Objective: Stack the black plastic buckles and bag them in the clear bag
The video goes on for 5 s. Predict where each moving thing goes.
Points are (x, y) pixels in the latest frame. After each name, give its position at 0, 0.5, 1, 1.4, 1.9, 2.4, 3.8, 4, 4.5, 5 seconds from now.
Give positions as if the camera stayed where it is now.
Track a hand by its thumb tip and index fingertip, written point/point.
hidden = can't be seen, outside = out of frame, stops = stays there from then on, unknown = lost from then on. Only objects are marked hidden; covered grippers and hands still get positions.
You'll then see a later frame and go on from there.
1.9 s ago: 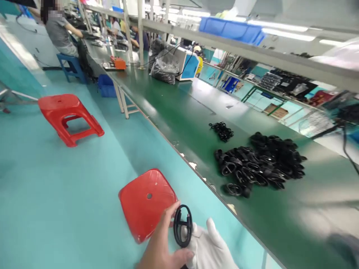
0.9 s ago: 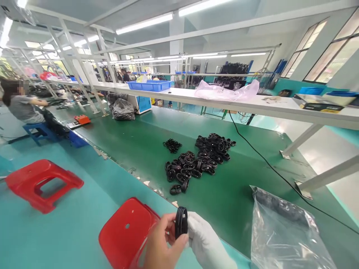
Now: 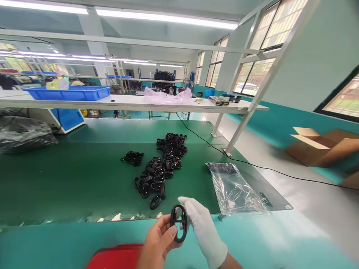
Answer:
stack of black plastic buckles: (178, 223) (195, 180) (192, 173) (182, 174) (176, 176) (186, 173) (185, 176) (183, 177) stops
left hand: (175, 224)/(176, 217) (191, 184)/(191, 188) (185, 171)/(191, 170) (176, 173)/(183, 172) (171, 173)/(176, 171) (153, 196)/(153, 197) (180, 173)/(183, 170) (181, 172)/(184, 172) (180, 171)/(179, 176) (182, 170)/(180, 175)
right hand: (185, 201)/(179, 199) (196, 179)/(190, 178) (192, 176)/(186, 173) (179, 177)/(178, 176) (174, 174)/(173, 174) (188, 171)/(184, 170) (188, 173)/(180, 176) (186, 170)/(179, 175) (183, 176)/(180, 175) (183, 179)/(186, 174)

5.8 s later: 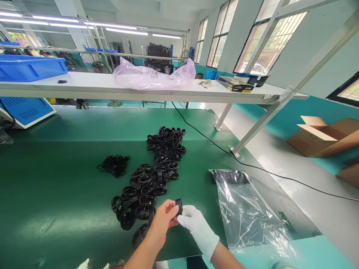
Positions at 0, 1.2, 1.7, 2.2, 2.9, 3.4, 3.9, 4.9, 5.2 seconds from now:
stack of black plastic buckles: (178, 208) (185, 215) (185, 220) (185, 218) (181, 217) (180, 221) (189, 218) (188, 211) (186, 211)
small bundle of black buckles: (152, 216) (152, 216) (152, 216) (152, 216) (152, 216) (152, 216) (152, 216) (175, 219) (179, 218)
left hand: (179, 206)/(177, 210) (181, 220)/(181, 220) (183, 226)/(178, 230) (182, 226)/(177, 227) (173, 211)/(185, 206) (173, 208)/(180, 199) (140, 242)/(141, 227) (171, 228)/(173, 223) (174, 229)/(176, 206)
right hand: (177, 217)/(180, 215) (184, 231)/(180, 206) (180, 240)/(178, 215) (179, 231)/(180, 209) (176, 233)/(171, 209) (183, 222)/(176, 211) (193, 216)/(186, 209) (186, 213)/(186, 204) (186, 212)/(186, 201)

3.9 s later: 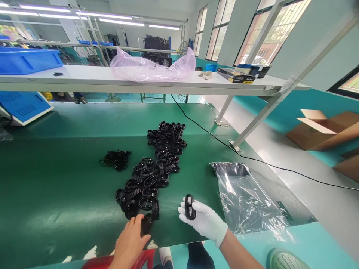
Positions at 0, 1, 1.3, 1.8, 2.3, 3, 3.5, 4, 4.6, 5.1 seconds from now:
stack of black plastic buckles: (190, 207) (189, 202) (187, 202) (187, 202) stops
small bundle of black buckles: (155, 209) (177, 208) (181, 208) (183, 201) hidden hidden hidden hidden hidden hidden
small bundle of black buckles: (146, 223) (146, 223) (146, 223) (146, 223) (148, 218) (177, 206) (179, 203) hidden hidden hidden
small bundle of black buckles: (146, 203) (146, 203) (146, 203) (146, 203) (146, 203) (146, 203) (146, 203) (146, 203) (168, 212) (178, 204)
left hand: (144, 231)/(144, 217) (173, 218)/(175, 212) (176, 218)/(177, 197) (186, 213)/(185, 193) (145, 223)/(144, 215) (174, 221)/(176, 195) (182, 216)/(180, 194) (174, 212)/(174, 196) (169, 217)/(166, 218) (181, 215)/(179, 193)
right hand: (194, 205)/(187, 199) (187, 203)/(187, 195) (187, 202)/(187, 193) (187, 201)/(187, 193) (186, 203)/(188, 192) (186, 203)/(187, 193) (187, 202)/(187, 194) (182, 205)/(187, 194) stops

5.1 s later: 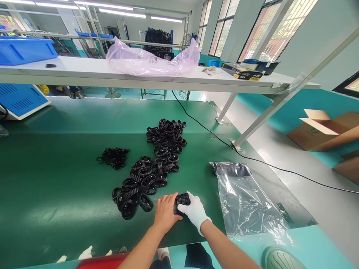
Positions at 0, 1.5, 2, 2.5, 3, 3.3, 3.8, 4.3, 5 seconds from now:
small bundle of black buckles: (146, 203) (146, 203) (146, 203) (138, 205) (157, 215) (161, 210) (167, 207) (164, 204) hidden
left hand: (180, 216)/(178, 194) (171, 220)/(175, 197) (175, 216)/(177, 194) (145, 213)/(148, 211) (156, 217)/(165, 204) (167, 209)/(160, 202) (169, 219)/(171, 195) (171, 217)/(171, 194) (177, 219)/(173, 198)

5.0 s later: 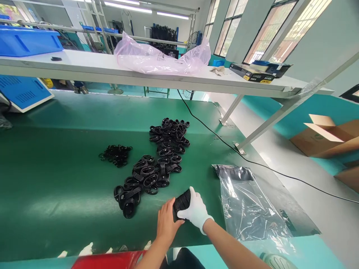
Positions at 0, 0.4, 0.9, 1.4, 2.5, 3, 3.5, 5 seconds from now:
stack of black plastic buckles: (182, 203) (184, 203) (183, 202) (182, 204) (180, 203) (178, 200) (234, 228) hidden
left hand: (179, 221)/(175, 199) (178, 199)/(178, 200) (173, 198)/(176, 200) (169, 199)/(172, 197) (175, 218)/(174, 200) (173, 212)/(173, 196) (215, 209)/(211, 198) unknown
right hand: (182, 214)/(192, 187) (181, 214)/(191, 188) (181, 214)/(191, 188) (182, 214)/(192, 188) (178, 213)/(192, 189) (178, 207)/(191, 186) (229, 236)/(246, 219) unknown

